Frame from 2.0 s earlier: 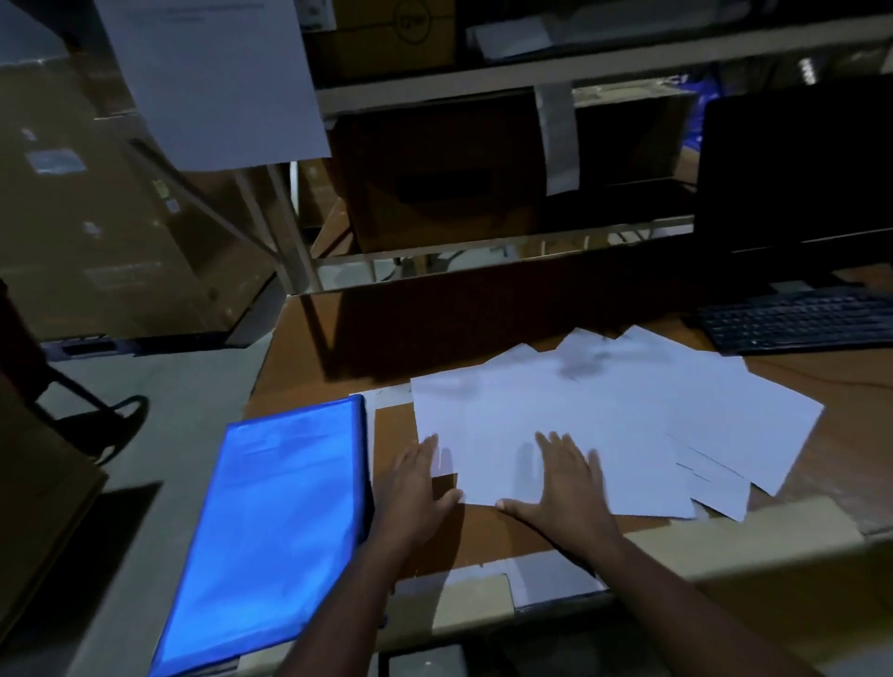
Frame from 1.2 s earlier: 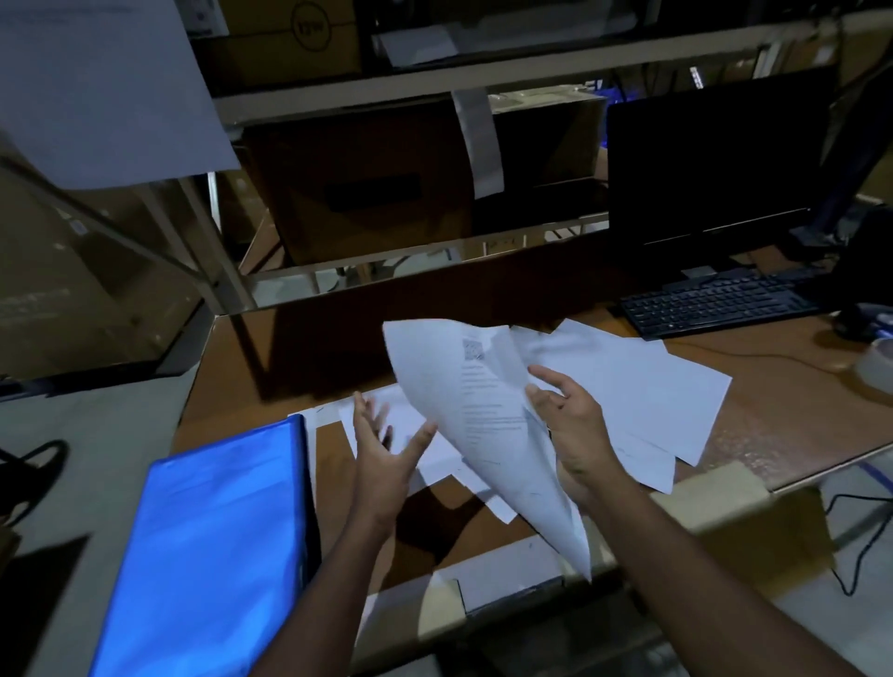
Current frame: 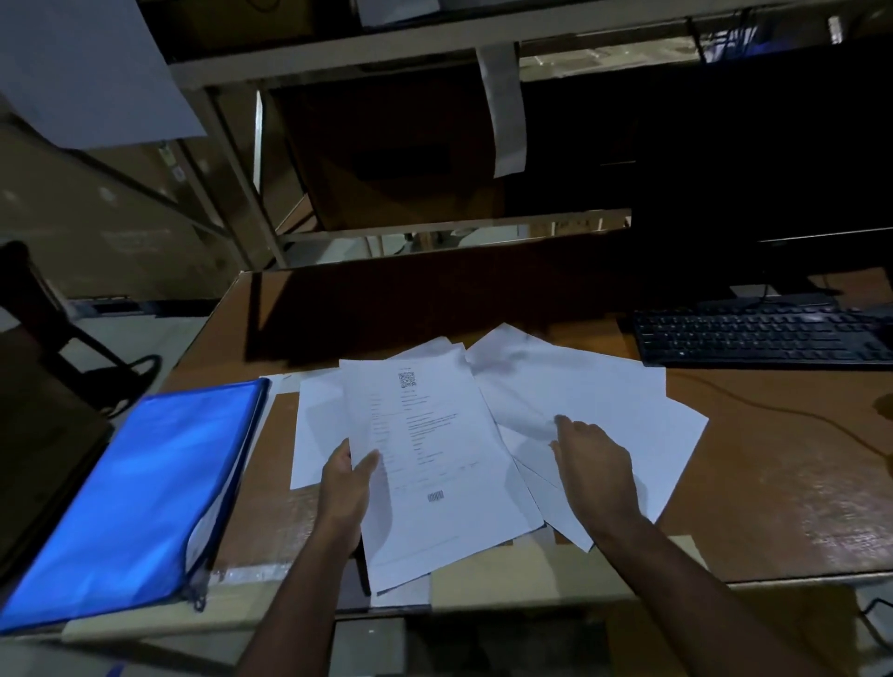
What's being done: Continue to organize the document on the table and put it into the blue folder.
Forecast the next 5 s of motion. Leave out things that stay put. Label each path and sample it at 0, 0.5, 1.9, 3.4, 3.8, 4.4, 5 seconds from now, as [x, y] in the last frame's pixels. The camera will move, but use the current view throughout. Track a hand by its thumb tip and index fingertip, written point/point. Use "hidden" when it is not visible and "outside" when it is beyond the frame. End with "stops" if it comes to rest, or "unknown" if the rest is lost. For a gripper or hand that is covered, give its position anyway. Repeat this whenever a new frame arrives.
white printed sheet with QR code: [433, 465] [390, 503] hidden hidden hidden hidden hidden
white printed sheet with QR code: [586, 419] [409, 408] [362, 466] hidden hidden hidden hidden
white printed sheet with table: hidden hidden [513, 430] [380, 477] [352, 483] stops
white printed sheet with barcode: hidden hidden hidden hidden [442, 400] [439, 395] [505, 346]
left hand: [376, 446]/[375, 429] [373, 449]/[381, 438] [327, 448]/[329, 435] [341, 447]/[336, 435] [305, 453]/[287, 422] [293, 456]/[284, 436] [306, 451]/[294, 424]
right hand: [571, 468]/[567, 439] [471, 382]/[462, 365] [510, 441]/[527, 444] [451, 433]/[450, 435] [454, 447]/[490, 400] [460, 397]/[468, 386] [537, 392]/[563, 386]

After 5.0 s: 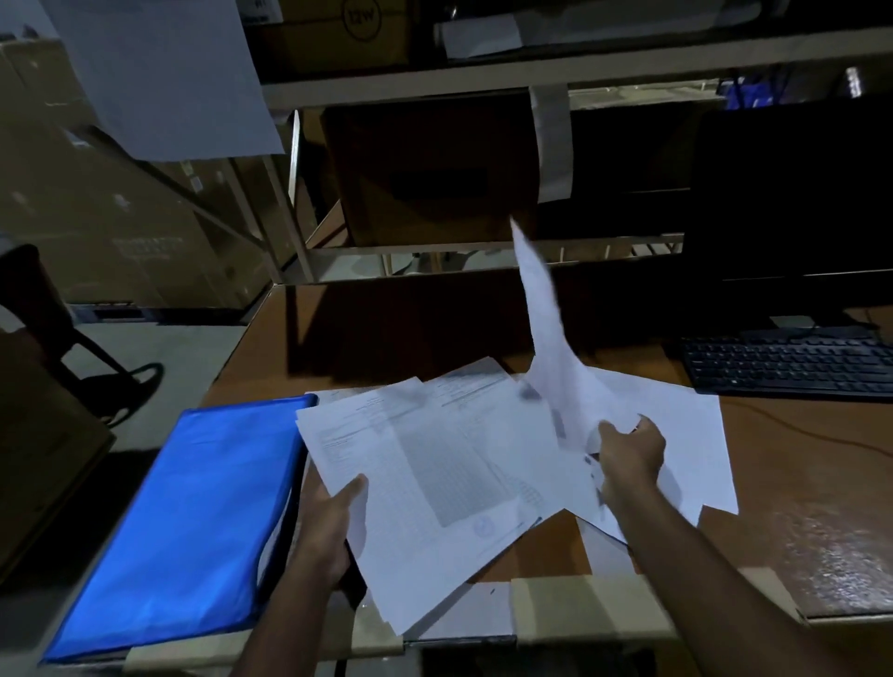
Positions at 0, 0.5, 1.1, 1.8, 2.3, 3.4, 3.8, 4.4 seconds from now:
white printed sheet with table: [412, 500] [396, 518] [385, 531] [369, 443] hidden hidden hidden hidden
white printed sheet with barcode: [565, 370] [476, 441] [490, 480] [471, 530] [434, 497] [416, 508] [407, 589] [435, 545]
white printed sheet with table: hidden [624, 459] [624, 459] [624, 459] [624, 459] [486, 409] [452, 478] [457, 431]
left hand: [369, 472]/[354, 442] [371, 470]/[371, 448] [351, 463]/[360, 447] [407, 480]/[394, 461] [370, 461]/[382, 450] [381, 474]/[377, 451] [379, 472]/[386, 474] [385, 476]/[378, 451]
right hand: [603, 417]/[625, 412] [541, 441]/[549, 434] [584, 436]/[575, 428] [433, 416]/[419, 400] [492, 449]/[510, 410] [501, 404]/[500, 383] [497, 427]/[499, 421] [496, 425]/[516, 416]

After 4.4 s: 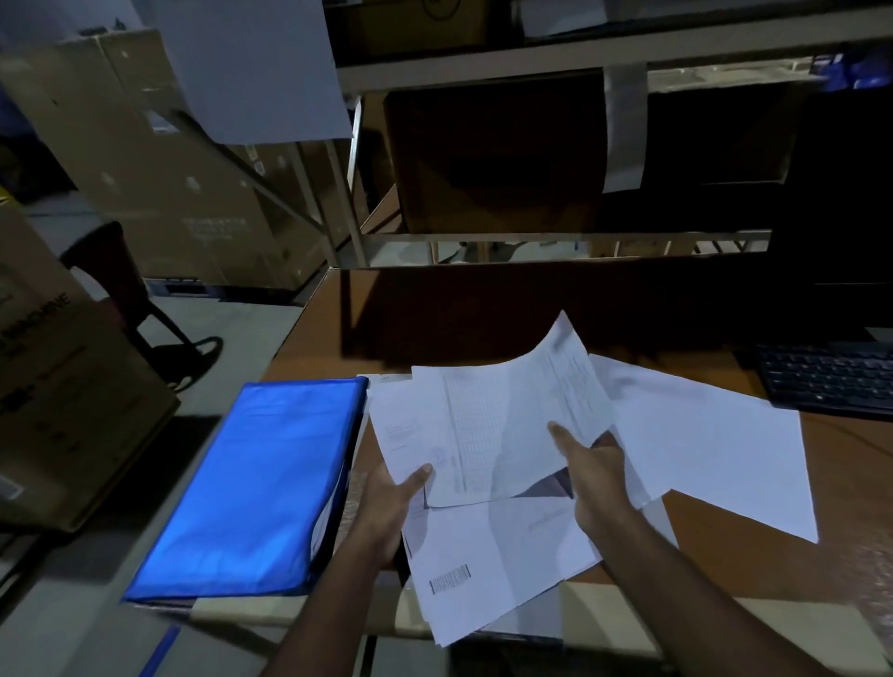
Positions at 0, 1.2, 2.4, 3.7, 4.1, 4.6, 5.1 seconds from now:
white printed sheet with table: [509, 426] [478, 497] [439, 499] hidden hidden hidden hidden
white printed sheet with table: [540, 384] [540, 384] [602, 377] [502, 477] [489, 501] [498, 575] [496, 550]
white printed sheet with barcode: [705, 444] [705, 444] [705, 444] [692, 442] [560, 434] [489, 435] [463, 418]
left hand: [434, 464]/[429, 439] [444, 466]/[439, 443] [389, 461]/[385, 444] [461, 459]/[465, 433] [461, 463]/[464, 443] [468, 451]/[468, 447] [459, 462]/[459, 448]
right hand: [550, 424]/[570, 415] [513, 437]/[507, 418] [618, 392]/[630, 392] [650, 451]/[656, 418] [525, 431]/[530, 422] [494, 465]/[502, 428] [506, 435]/[494, 432]

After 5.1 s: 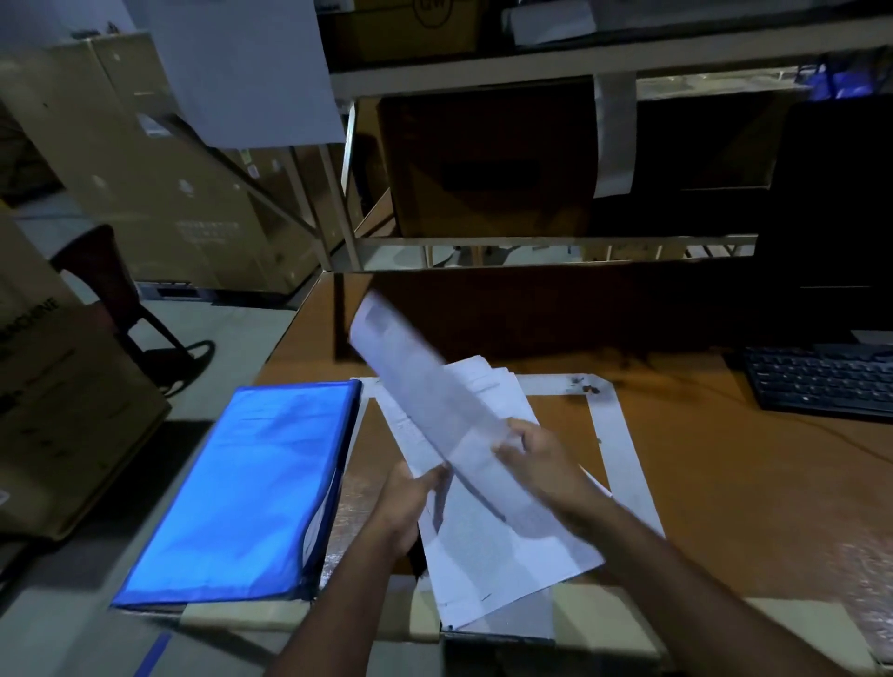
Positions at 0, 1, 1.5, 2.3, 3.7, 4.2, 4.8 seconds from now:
white printed sheet with barcode: [453, 419] [495, 476] hidden hidden hidden hidden hidden
stack of white papers: hidden [494, 481] [475, 379] [495, 384] [465, 414] [460, 450] [448, 465]
left hand: [452, 464]/[452, 450] [458, 447]/[450, 426] [438, 369]/[434, 357] [461, 394]/[447, 379] [381, 439]/[395, 451] [309, 494]/[296, 475] [270, 469]/[272, 462]
right hand: [498, 437]/[486, 434] [549, 469]/[566, 441] [554, 379]/[545, 367] [555, 396]/[550, 380] [522, 424]/[515, 409] [513, 459]/[505, 453] [507, 469]/[495, 468]

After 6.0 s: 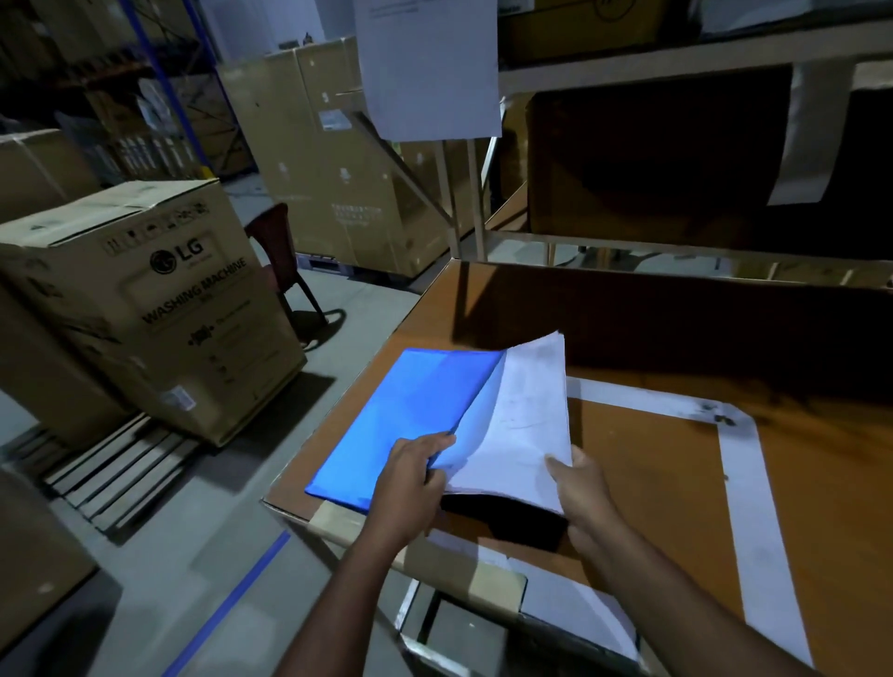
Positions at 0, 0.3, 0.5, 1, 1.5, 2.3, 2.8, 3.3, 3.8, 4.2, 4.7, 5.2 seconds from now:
blue zip folder: [405, 423] [402, 421] [402, 418] [412, 427] [428, 430] [446, 429] [465, 438] [532, 440] [546, 449] [543, 453] [511, 455] [496, 458]
stack of white papers: [513, 426] [526, 425] [520, 426] [502, 433] [502, 437] [519, 443] [534, 445] hidden hidden hidden hidden hidden
left hand: [432, 464]/[448, 431] [442, 485]/[444, 443] [447, 481]/[451, 442] [450, 479]/[464, 446] [454, 493]/[479, 453] [467, 493]/[490, 456] [486, 500]/[515, 462] [548, 531]/[554, 480] [535, 551]/[530, 523] [485, 526]/[504, 503] [498, 563]/[512, 536] [528, 561]/[517, 546]
right hand: [547, 449]/[545, 439] [575, 431]/[570, 424] [568, 444]/[566, 435] [495, 440]/[482, 441] [488, 454]/[489, 460] [515, 451]/[519, 472] [531, 463]/[520, 469] [567, 476]/[574, 485] [555, 548]/[540, 534] [507, 583]/[534, 549] [523, 563]/[537, 537] [548, 560]/[554, 561]

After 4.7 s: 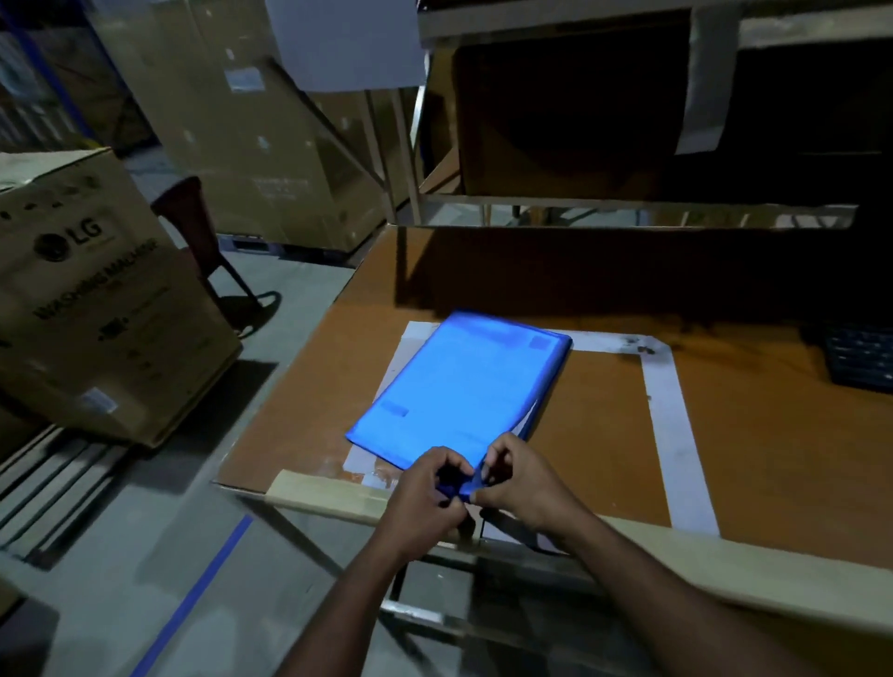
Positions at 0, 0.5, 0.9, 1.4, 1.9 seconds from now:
blue zip folder: [460, 395] [453, 397] [452, 397] [469, 403] [485, 403]
left hand: [457, 499]/[467, 473] [484, 492]/[473, 480] [487, 490]/[478, 486] [481, 501]/[473, 497] [514, 496]/[505, 492]
right hand: [479, 494]/[490, 468] [502, 487]/[507, 486] [516, 469]/[513, 466] [596, 361]/[592, 360] [584, 347]/[604, 348]

